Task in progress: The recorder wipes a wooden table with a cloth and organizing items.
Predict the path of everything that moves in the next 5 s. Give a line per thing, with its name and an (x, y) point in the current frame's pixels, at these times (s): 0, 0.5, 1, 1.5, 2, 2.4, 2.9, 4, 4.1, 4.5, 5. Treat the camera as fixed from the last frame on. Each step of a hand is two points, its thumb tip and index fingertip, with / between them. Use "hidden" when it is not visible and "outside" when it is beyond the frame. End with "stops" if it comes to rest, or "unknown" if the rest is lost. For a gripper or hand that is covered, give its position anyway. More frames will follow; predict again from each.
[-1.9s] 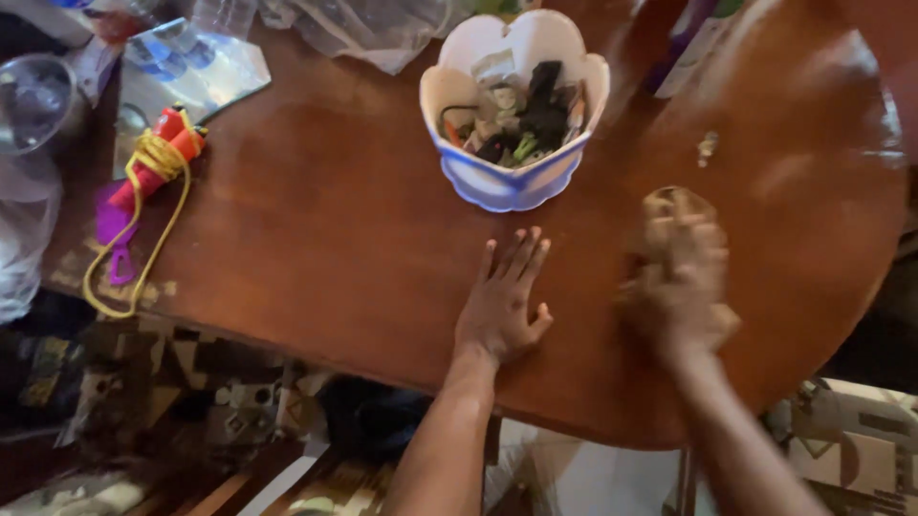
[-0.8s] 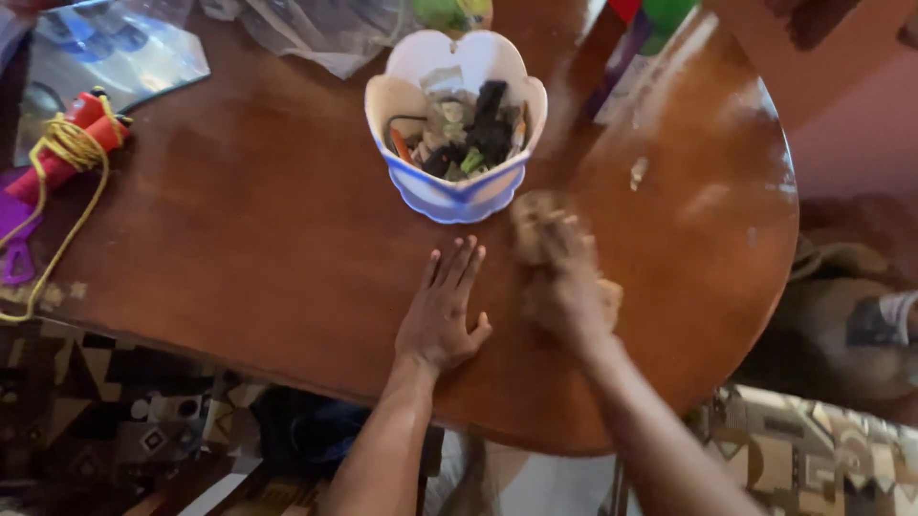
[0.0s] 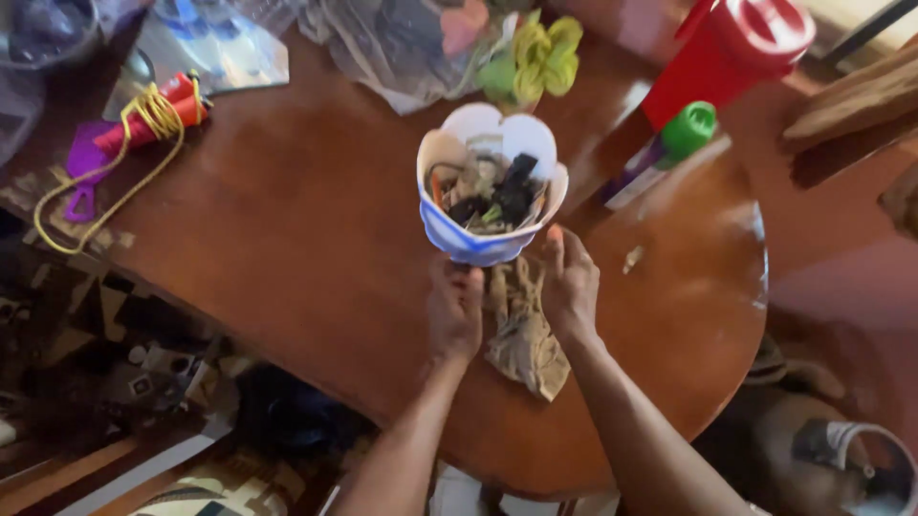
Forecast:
tan wiping cloth: (524, 330) (524, 330) (524, 330) (524, 330) (524, 330) (524, 330) (517, 319) (540, 226) (513, 207) (518, 197) (512, 213)
white and blue petal-shaped pot: (491, 186) (469, 173) (270, 150) (208, 148) (232, 163) stops
left hand: (488, 282)/(466, 254) (456, 226)/(450, 220) (278, 200)/(287, 197) (229, 192)/(249, 197) (324, 193)/(298, 202) (475, 238)/(427, 201) (483, 275)/(470, 226) (475, 272)/(462, 222) (475, 273)/(461, 221) (468, 275)/(449, 223) (462, 276)/(442, 223)
right hand: (549, 234)/(546, 237) (512, 202)/(505, 217) (332, 171)/(332, 179) (271, 159)/(277, 170) (320, 141)/(342, 147) (471, 208)/(484, 197) (512, 290)/(504, 252) (529, 232)/(526, 209) (506, 229)/(500, 208) (517, 203)/(504, 186) (508, 227)/(498, 205)

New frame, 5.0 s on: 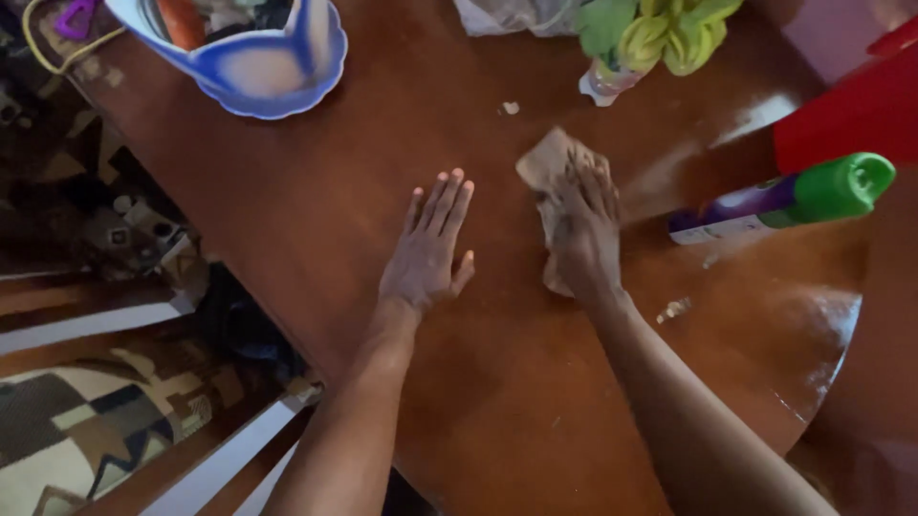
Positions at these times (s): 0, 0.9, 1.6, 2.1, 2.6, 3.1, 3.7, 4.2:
tan wiping cloth: (565, 201) (552, 184) (520, 158) (511, 138) (491, 128) (483, 114) (478, 113) (588, 182)
left hand: (470, 255)/(466, 183) (471, 256)/(462, 183) (477, 256)/(469, 181) (476, 253)/(465, 176) (472, 246)/(447, 172) (467, 238)/(435, 168) (464, 230)/(428, 163) (468, 233)/(445, 169)
right hand: (551, 216)/(550, 183) (530, 216)/(527, 185) (505, 200)/(506, 167) (506, 185)/(506, 149) (488, 164)/(486, 133) (473, 143)/(466, 110) (468, 152)/(456, 116) (571, 214)/(571, 190)

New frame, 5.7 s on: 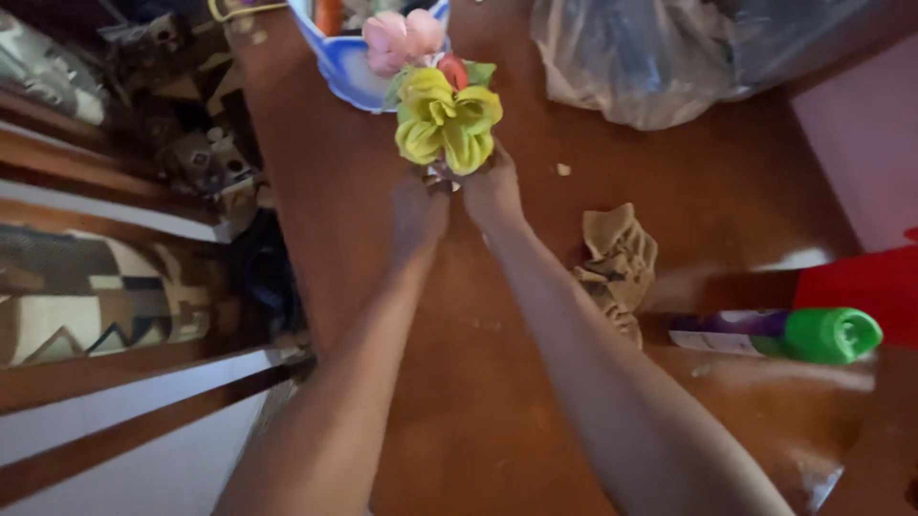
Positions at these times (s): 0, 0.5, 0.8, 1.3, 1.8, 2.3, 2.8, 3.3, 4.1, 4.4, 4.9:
tan wiping cloth: (617, 272) (617, 272) (638, 269) (639, 239) (646, 257) (704, 335) (687, 358) (687, 358) (687, 358) (687, 358) (670, 346)
small vase with artificial flowers: (442, 115) (445, 135) stops
spray can with green cap: (775, 334) (775, 334) (775, 334) (775, 334) (775, 334) (807, 339) (852, 306) (803, 277) (656, 313) (670, 335) (758, 375)
left hand: (446, 182)/(439, 157) (497, 229)/(466, 196) (566, 277)/(565, 237) (560, 289)/(566, 240) (567, 292)/(565, 247) (667, 350)/(674, 276) (766, 362)/(792, 279) (730, 346)/(751, 274) (660, 268)/(630, 258) (671, 280)/(656, 266) (660, 314)/(684, 268)
right hand: (438, 161)/(454, 123) (528, 208)/(549, 157) (602, 289)/(622, 252) (600, 258)/(603, 229) (600, 281)/(605, 255) (682, 408)/(697, 375) (817, 360)/(828, 363) (773, 314)/(833, 289) (645, 316)/(702, 228) (665, 284)/(688, 232) (720, 353)/(746, 301)

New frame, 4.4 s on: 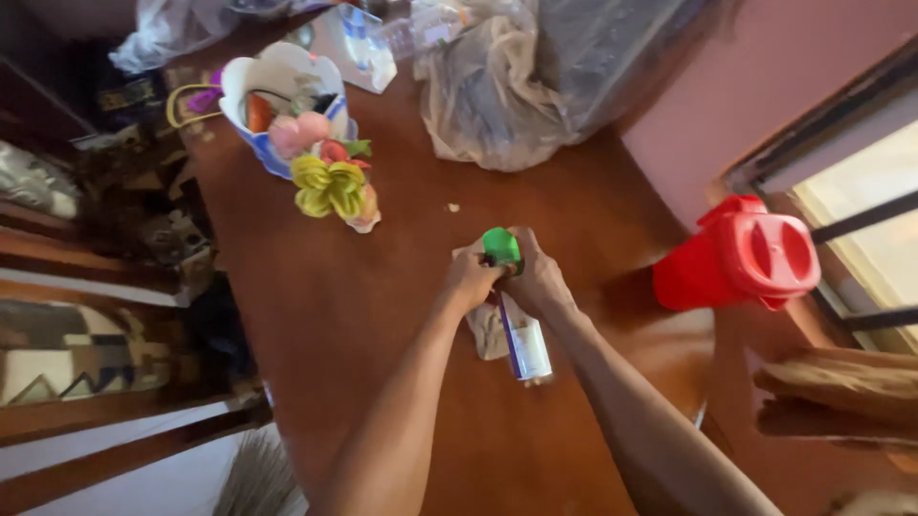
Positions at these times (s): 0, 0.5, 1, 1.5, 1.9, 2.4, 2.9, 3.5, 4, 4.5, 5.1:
tan wiping cloth: (486, 327) (497, 306) (501, 304) (487, 294) (487, 294) (487, 294) (468, 300) (495, 294) (554, 279) (558, 261) (532, 263)
spray can with green cap: (516, 307) (583, 328) (592, 334) (521, 277) (421, 246) (408, 257) stops
left hand: (509, 266)/(503, 259) (510, 294)/(524, 258) (513, 296)/(525, 263) (507, 301)/(499, 263) (432, 265)/(427, 260) (412, 275)/(407, 264) (451, 314)/(442, 300) (475, 302)/(472, 258) (491, 298)/(481, 251) (487, 299)/(473, 250) (480, 308)/(470, 277)
right hand: (501, 268)/(513, 230) (555, 316)/(569, 275) (575, 330)/(575, 289) (502, 256)/(548, 195) (400, 251)/(424, 209) (398, 276)/(416, 226) (456, 291)/(460, 251) (489, 312)/(488, 281) (535, 287)/(539, 266) (548, 268)/(538, 255) (518, 260)/(517, 240)

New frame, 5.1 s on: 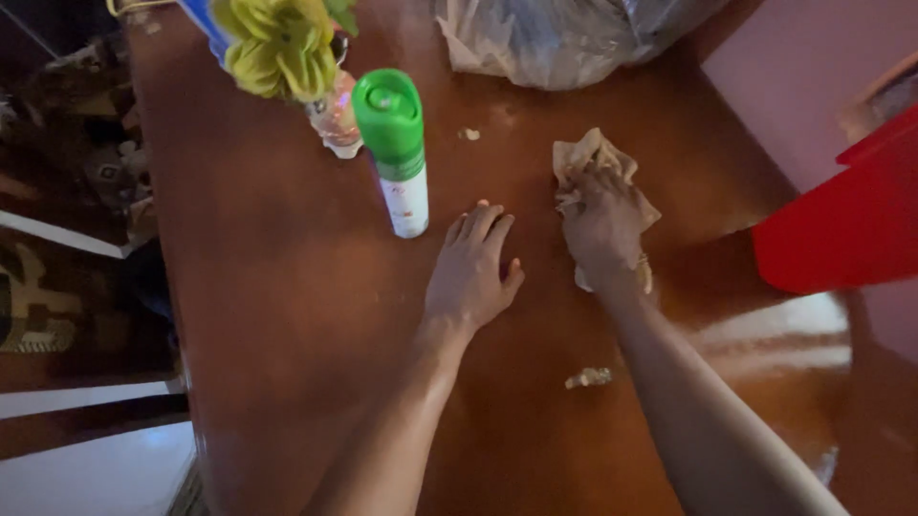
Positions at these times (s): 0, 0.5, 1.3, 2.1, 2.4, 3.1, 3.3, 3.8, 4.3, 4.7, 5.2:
tan wiping cloth: (602, 201) (582, 310) (656, 357) (573, 378) (560, 394) (597, 368) (534, 401) (537, 373) (518, 402) (551, 371) (530, 393)
left hand: (517, 263)/(506, 216) (505, 314)/(497, 266) (501, 366)/(493, 312) (491, 362)/(491, 315) (489, 361)/(488, 313) (487, 362)/(484, 311) (484, 363)/(484, 313) (484, 361)/(484, 313) (460, 341)/(457, 292) (469, 346)/(464, 294) (470, 349)/(467, 307)
right hand: (577, 203)/(578, 175) (545, 279)/(552, 258) (623, 322)/(635, 311) (566, 346)/(559, 323) (539, 353)/(537, 325) (565, 323)/(572, 299) (521, 348)/(518, 321) (539, 332)/(531, 308) (523, 353)/(514, 332) (550, 335)/(547, 327) (545, 348)/(532, 325)

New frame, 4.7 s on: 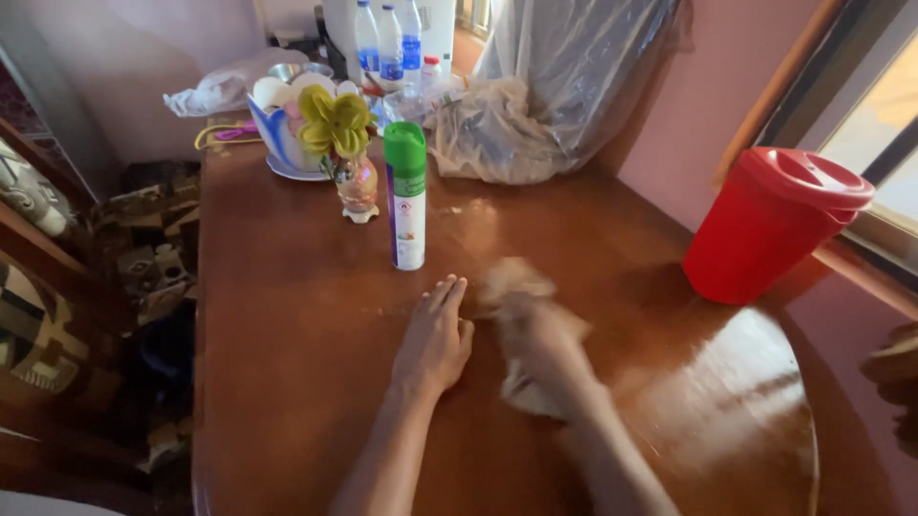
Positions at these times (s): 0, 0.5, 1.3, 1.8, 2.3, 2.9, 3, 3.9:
tan wiping cloth: (531, 333) (517, 348) (591, 323) (592, 323) (620, 337) (577, 358) (511, 362) (509, 278)
left hand: (464, 322)/(457, 280) (465, 325)/(460, 294) (468, 324)/(460, 289) (469, 326)/(460, 290) (468, 325)/(459, 288) (463, 322)/(456, 287) (457, 320)/(451, 286) (444, 324)/(441, 275)
right hand: (528, 320)/(525, 319) (525, 330)/(512, 314) (578, 318)/(579, 303) (565, 317)/(557, 310) (594, 324)/(589, 296) (534, 340)/(529, 331) (506, 338)/(501, 324) (554, 251)/(537, 259)

